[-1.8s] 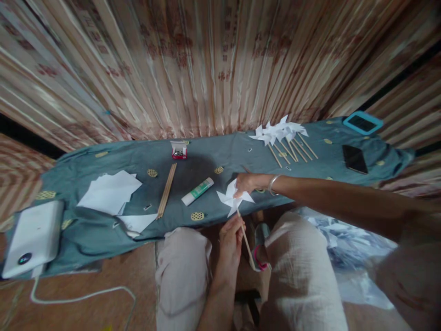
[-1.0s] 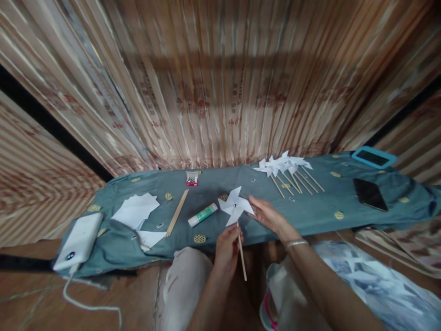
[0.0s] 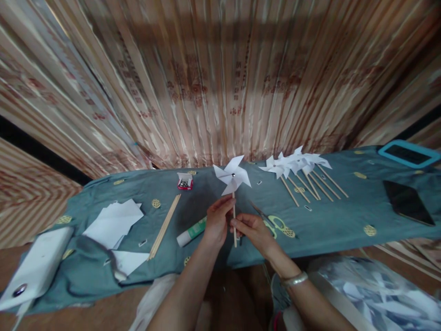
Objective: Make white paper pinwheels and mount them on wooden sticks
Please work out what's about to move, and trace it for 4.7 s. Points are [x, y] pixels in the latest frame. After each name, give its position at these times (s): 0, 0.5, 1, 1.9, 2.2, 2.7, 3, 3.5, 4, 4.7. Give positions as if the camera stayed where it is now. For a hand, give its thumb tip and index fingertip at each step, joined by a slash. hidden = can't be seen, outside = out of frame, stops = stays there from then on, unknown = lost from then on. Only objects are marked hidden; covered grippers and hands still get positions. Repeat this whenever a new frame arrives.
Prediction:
white paper pinwheel: [233, 175] [241, 175] [257, 188] [254, 184] [253, 184] [254, 185] [250, 183] [260, 189] [257, 186] [253, 185]
thin wooden stick: [234, 219] [238, 218] [244, 228] [243, 223] [243, 223] [243, 224] [240, 222] [243, 229] [242, 227] [242, 223]
small metal thumbtack: [233, 175] [241, 175] [257, 189] [255, 184] [253, 184] [254, 185] [250, 182] [260, 189] [257, 186] [254, 185]
left hand: [238, 201]/[234, 199] [242, 209]/[239, 207] [251, 221]/[246, 219] [248, 216]/[244, 214] [248, 216]/[244, 213] [248, 217]/[244, 215] [246, 215]/[241, 212] [250, 221]/[247, 218] [250, 219]/[245, 216] [246, 217]/[242, 213]
right hand: [231, 221]/[232, 230] [237, 220]/[239, 227] [278, 191]/[276, 194] [265, 198]/[265, 203] [261, 201]/[260, 205] [253, 202]/[253, 209] [266, 195]/[262, 209] [278, 186]/[271, 190] [271, 190]/[267, 193] [267, 194]/[261, 202]

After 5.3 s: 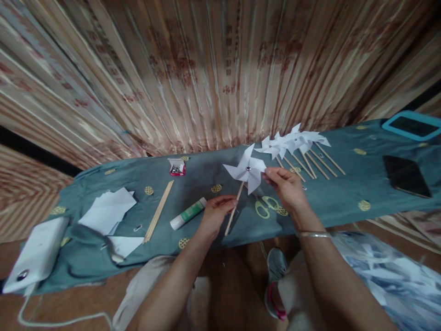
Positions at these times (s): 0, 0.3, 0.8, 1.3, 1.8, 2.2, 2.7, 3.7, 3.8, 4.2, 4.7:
white paper pinwheel: [247, 169] [244, 167] [240, 164] [244, 167] [253, 174] [255, 175] [254, 176] [251, 178] [250, 177] [251, 179] [248, 184]
thin wooden stick: [234, 208] [233, 206] [232, 204] [233, 207] [238, 213] [236, 213] [235, 204] [230, 201] [229, 201] [223, 197] [226, 202]
small metal thumbtack: [248, 169] [244, 167] [241, 164] [245, 167] [253, 174] hidden hidden hidden hidden hidden [249, 185]
left hand: [241, 202]/[237, 200] [238, 199]/[235, 198] [236, 197]/[232, 195] [238, 200]/[235, 198] [244, 207]/[241, 205] [244, 208]/[240, 206] [241, 202]/[239, 204] [236, 201]/[235, 203] [234, 200]/[234, 201] [227, 197]/[230, 198] [225, 192]/[228, 186]
right hand: [264, 171]/[265, 172] [261, 173]/[262, 175] [253, 179]/[253, 182] [259, 175]/[256, 179] [257, 176]/[258, 177] [255, 178]/[255, 176] [255, 178]/[254, 177] [252, 179]/[251, 178] [253, 179]/[252, 178] [254, 180]/[251, 179] [249, 186]/[247, 183]

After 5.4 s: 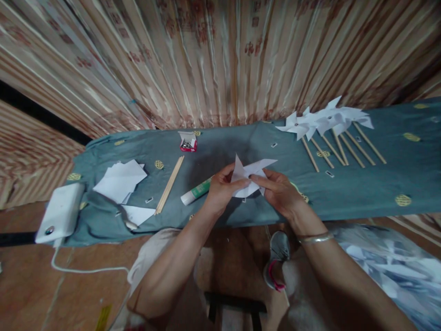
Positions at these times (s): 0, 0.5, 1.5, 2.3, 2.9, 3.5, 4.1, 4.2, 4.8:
white paper pinwheel: [247, 176] [245, 174] [242, 173] [241, 171] [252, 181] [260, 179] [257, 184] stops
left hand: [253, 183]/[245, 166] [248, 179]/[244, 166] [247, 175]/[242, 163] [242, 172]/[238, 161] [256, 183]/[251, 171] [247, 183]/[247, 175] [251, 186]/[249, 185] stops
right hand: [251, 177]/[248, 173] [253, 171]/[258, 169] [248, 177]/[248, 175] [256, 183]/[255, 179] [252, 182]/[253, 182] [261, 180]/[261, 178] [255, 185]/[257, 185] [254, 186]/[255, 185] [252, 189]/[254, 190]

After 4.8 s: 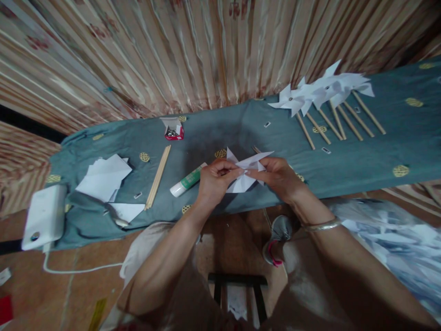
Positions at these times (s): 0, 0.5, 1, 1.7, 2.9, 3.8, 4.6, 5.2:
white paper pinwheel: [245, 170] [244, 171] [244, 171] [245, 166] [243, 166] [240, 162] stops
left hand: [244, 171]/[239, 172] [244, 170]/[238, 173] [243, 170]/[238, 174] [246, 169]/[241, 162] [245, 167]/[242, 167] [237, 161]/[238, 161] [238, 164]/[238, 161] [239, 165]/[239, 162]
right hand: [243, 174]/[245, 175] [243, 173]/[245, 175] [242, 176]/[243, 176] [243, 168]/[244, 170] [240, 169]/[241, 165] [250, 159]/[249, 167] [250, 162]/[253, 182] [250, 165]/[256, 181]

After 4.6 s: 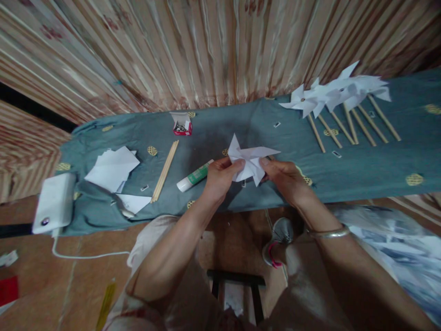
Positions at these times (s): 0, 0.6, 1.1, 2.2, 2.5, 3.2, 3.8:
right hand: [260, 160]/[261, 181] [260, 163]/[265, 181] [254, 166]/[263, 182] stops

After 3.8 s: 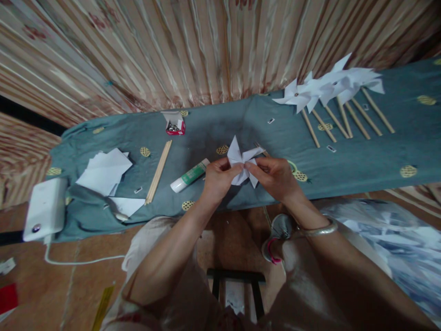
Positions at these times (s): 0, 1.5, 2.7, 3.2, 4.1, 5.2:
white paper pinwheel: [243, 164] [241, 168] [205, 151] [213, 144] [233, 146] [253, 156]
left hand: [246, 165]/[244, 164] [244, 169]/[241, 168] [209, 153]/[208, 151] [216, 145]/[215, 144] [236, 144]/[233, 145] [261, 155]/[256, 156]
right hand: [247, 165]/[258, 180] [239, 170]/[240, 169] [249, 170]/[243, 172] [259, 173]/[250, 174] [276, 163]/[272, 162] [258, 163]/[258, 163]

